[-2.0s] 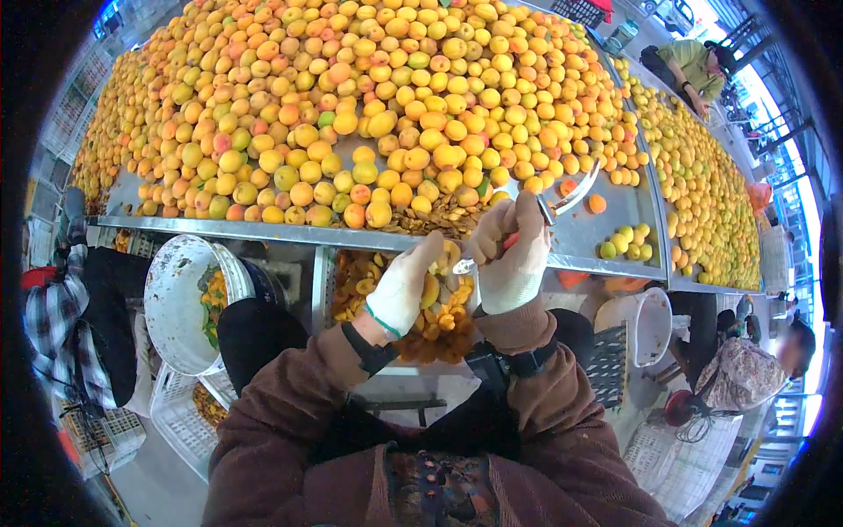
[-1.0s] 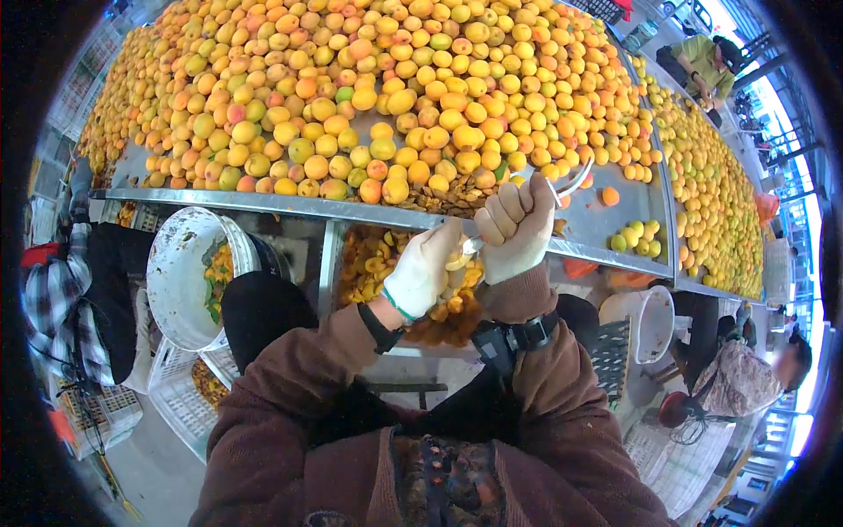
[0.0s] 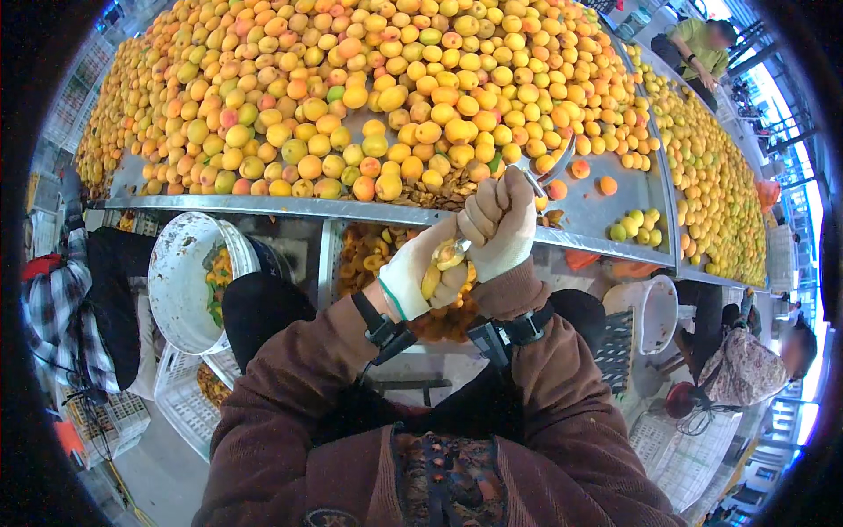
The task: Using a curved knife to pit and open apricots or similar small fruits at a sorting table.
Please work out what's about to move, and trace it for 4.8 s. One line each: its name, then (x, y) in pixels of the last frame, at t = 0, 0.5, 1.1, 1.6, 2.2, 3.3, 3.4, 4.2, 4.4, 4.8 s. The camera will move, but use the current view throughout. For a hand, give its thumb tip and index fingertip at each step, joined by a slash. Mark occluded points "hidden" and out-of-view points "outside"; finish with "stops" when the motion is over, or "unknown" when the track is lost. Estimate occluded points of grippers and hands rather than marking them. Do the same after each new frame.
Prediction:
curved knife with red handle: (543, 182) (505, 199) (510, 200) (482, 228) (538, 184) (506, 185) (503, 185) (475, 196) (460, 202) (440, 201)
yellow apricot: (441, 263) (434, 284) (445, 241) (433, 239) hidden hidden hidden hidden hidden hidden
yellow-orange apricot: (540, 202) (540, 202) (540, 202) (540, 202) hidden (446, 190) (444, 188) (440, 202) (431, 206) (416, 205)
left hand: (470, 262)/(478, 237) (448, 233)/(464, 245) (436, 204)/(454, 226) (440, 222)/(454, 230) (479, 258)/(476, 255) (452, 222)/(460, 195) (448, 219)/(460, 194) (445, 208)/(454, 205) (433, 215)/(440, 208) (419, 217)/(418, 207)
right hand: (520, 168)/(515, 207) (458, 200)/(461, 221) (492, 196)/(487, 204) (467, 228)/(480, 215) (541, 200)/(552, 193) (489, 215)/(485, 214) (488, 218)/(484, 217) (466, 223)/(463, 224) (448, 229)/(445, 225) (434, 230)/(423, 223)

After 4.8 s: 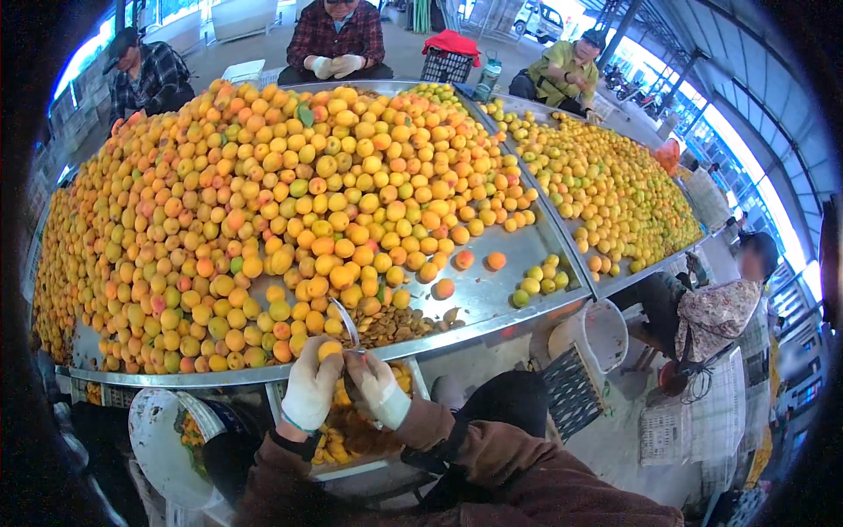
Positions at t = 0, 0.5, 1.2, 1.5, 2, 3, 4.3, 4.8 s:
curved knife with red handle: (354, 336) (351, 348) (353, 341) (356, 348) (325, 346) (327, 345) (352, 369) (347, 381)
yellow-orange apricot: (331, 352) (321, 343) (329, 336) (334, 337) (315, 337) (312, 330) hidden hidden
left hand: (338, 360)/(335, 349) (326, 348)/(328, 340) (325, 338)/(344, 323) (332, 349)/(339, 332) (308, 333)/(310, 319) (316, 335)/(316, 323) (327, 375)/(345, 361) (339, 392)/(339, 372)
right hand: (357, 362)/(347, 358) (364, 361)/(364, 351) (360, 371)/(360, 346) (354, 373)/(361, 341) (335, 370)/(342, 359) (335, 366)/(336, 347) (350, 387)/(360, 384) (346, 397)/(360, 397)

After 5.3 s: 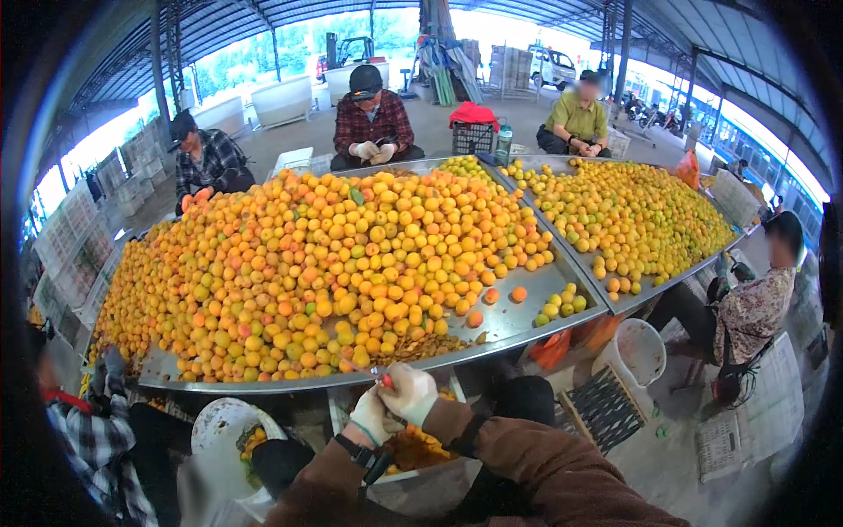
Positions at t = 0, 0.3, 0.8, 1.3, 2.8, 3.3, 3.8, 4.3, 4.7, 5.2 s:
curved knife with red handle: (378, 374) (365, 356) (359, 427) (392, 376) (409, 354) (412, 344) (420, 343) (413, 359) (403, 360) (395, 352)
yellow-orange apricot: hidden hidden hidden (386, 385) (396, 377) (385, 371) (401, 374) hidden hidden hidden
left hand: (385, 383)/(399, 387) (366, 379)/(378, 371) (389, 410)/(406, 407) (376, 371)/(390, 371) (394, 377)/(396, 375) (392, 372)/(393, 361) (363, 348)/(361, 345) (375, 364)/(356, 355) (375, 359)/(359, 342) (363, 357)/(375, 351)
right hand: (383, 388)/(393, 380) (374, 374)/(383, 366) (381, 423)/(386, 408) (386, 391)/(393, 375) (404, 382)/(401, 369) (408, 373)/(403, 363) (401, 363)/(404, 361) (407, 373)/(408, 370) (402, 371)/(404, 372) (397, 370)/(391, 368)

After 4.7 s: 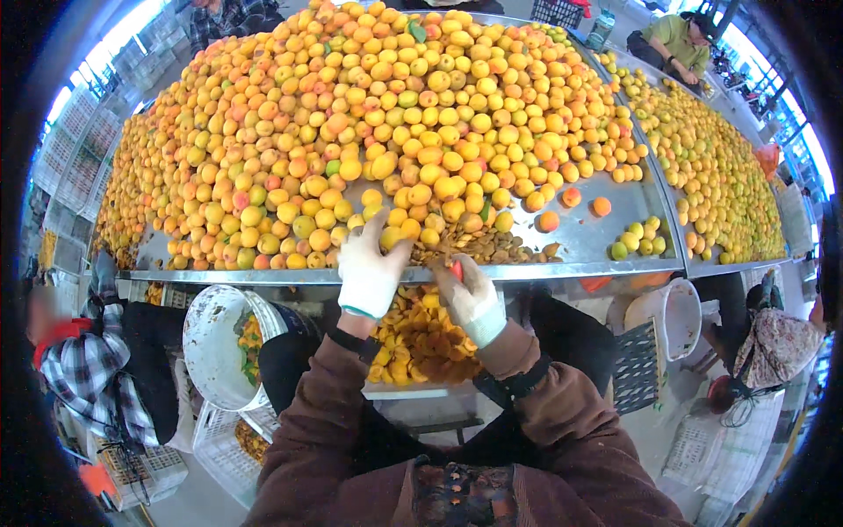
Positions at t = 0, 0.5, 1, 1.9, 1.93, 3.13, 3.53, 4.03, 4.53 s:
curved knife with red handle: (448, 258) (441, 247) (435, 251) (447, 251) (448, 251) (421, 259) (418, 265) (417, 270) (412, 273)
yellow apricot: (391, 238) (409, 255) (412, 258) (419, 266) (420, 266) (391, 250) (398, 256) stops
left hand: (409, 249)/(392, 222) (396, 249)/(414, 242) (409, 265)/(423, 251) (419, 262)/(430, 250) (419, 263)/(429, 251) (388, 259)/(399, 241) (381, 252)/(413, 245) (406, 253)/(400, 236) (391, 274)/(389, 246)
right hand: (445, 275)/(445, 273) (439, 274)/(430, 268) (435, 277)/(432, 284) (444, 278)/(436, 278) (444, 278)/(437, 278) (421, 287)/(423, 275) (417, 293)/(420, 282) (420, 292)/(423, 275) (419, 296)/(422, 266)

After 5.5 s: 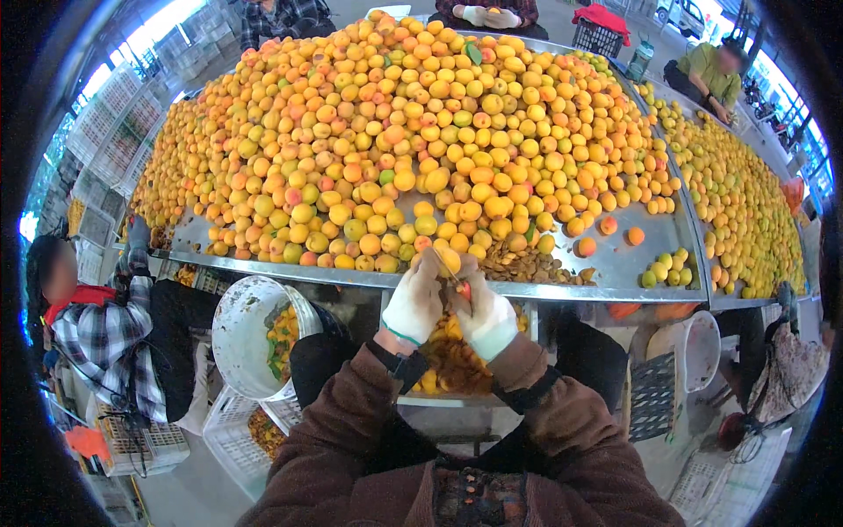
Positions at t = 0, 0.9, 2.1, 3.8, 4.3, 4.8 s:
curved knife with red handle: (453, 277) (464, 258) (518, 250) (523, 195) (519, 200) (526, 183)
yellow apricot: (447, 262) hidden (487, 298) hidden hidden hidden
left hand: (447, 279)/(448, 256) (464, 291)/(467, 278) (474, 327)/(487, 304) (516, 319)/(514, 313) (504, 298)/(504, 291) (503, 289)/(507, 286)
right hand: (460, 303)/(472, 270) (472, 282)/(483, 277) (510, 272)/(504, 272) (525, 224)/(539, 215) (525, 225)/(534, 219) (523, 210)/(533, 203)

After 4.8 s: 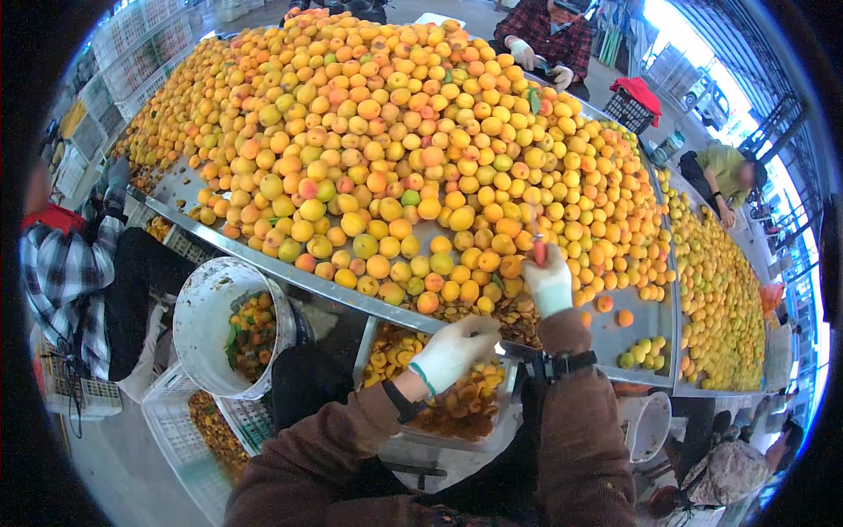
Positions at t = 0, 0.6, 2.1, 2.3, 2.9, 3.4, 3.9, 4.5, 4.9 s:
curved knife with red handle: (537, 237) (508, 240) (486, 321) (486, 322) (473, 318) (437, 304) stops
orange apricot: hidden (507, 257) (476, 302) (475, 303) (466, 299) (431, 290) (435, 291) (436, 290) (418, 278)
left hand: (496, 339)/(498, 336) (497, 335)/(497, 334) (473, 341)/(488, 312) (475, 325)/(484, 300) (472, 318)/(467, 288) (424, 303)/(430, 275) (420, 283)/(449, 281) (422, 291)/(450, 286) (414, 286)/(429, 278)
right hand: (528, 263)/(538, 258) (510, 270)/(525, 252) (487, 354)/(494, 342) (485, 354)/(493, 343) (469, 350)/(481, 335) (437, 336)/(452, 316) (434, 331)/(455, 304) (433, 335)/(452, 308) (437, 325)/(446, 307)

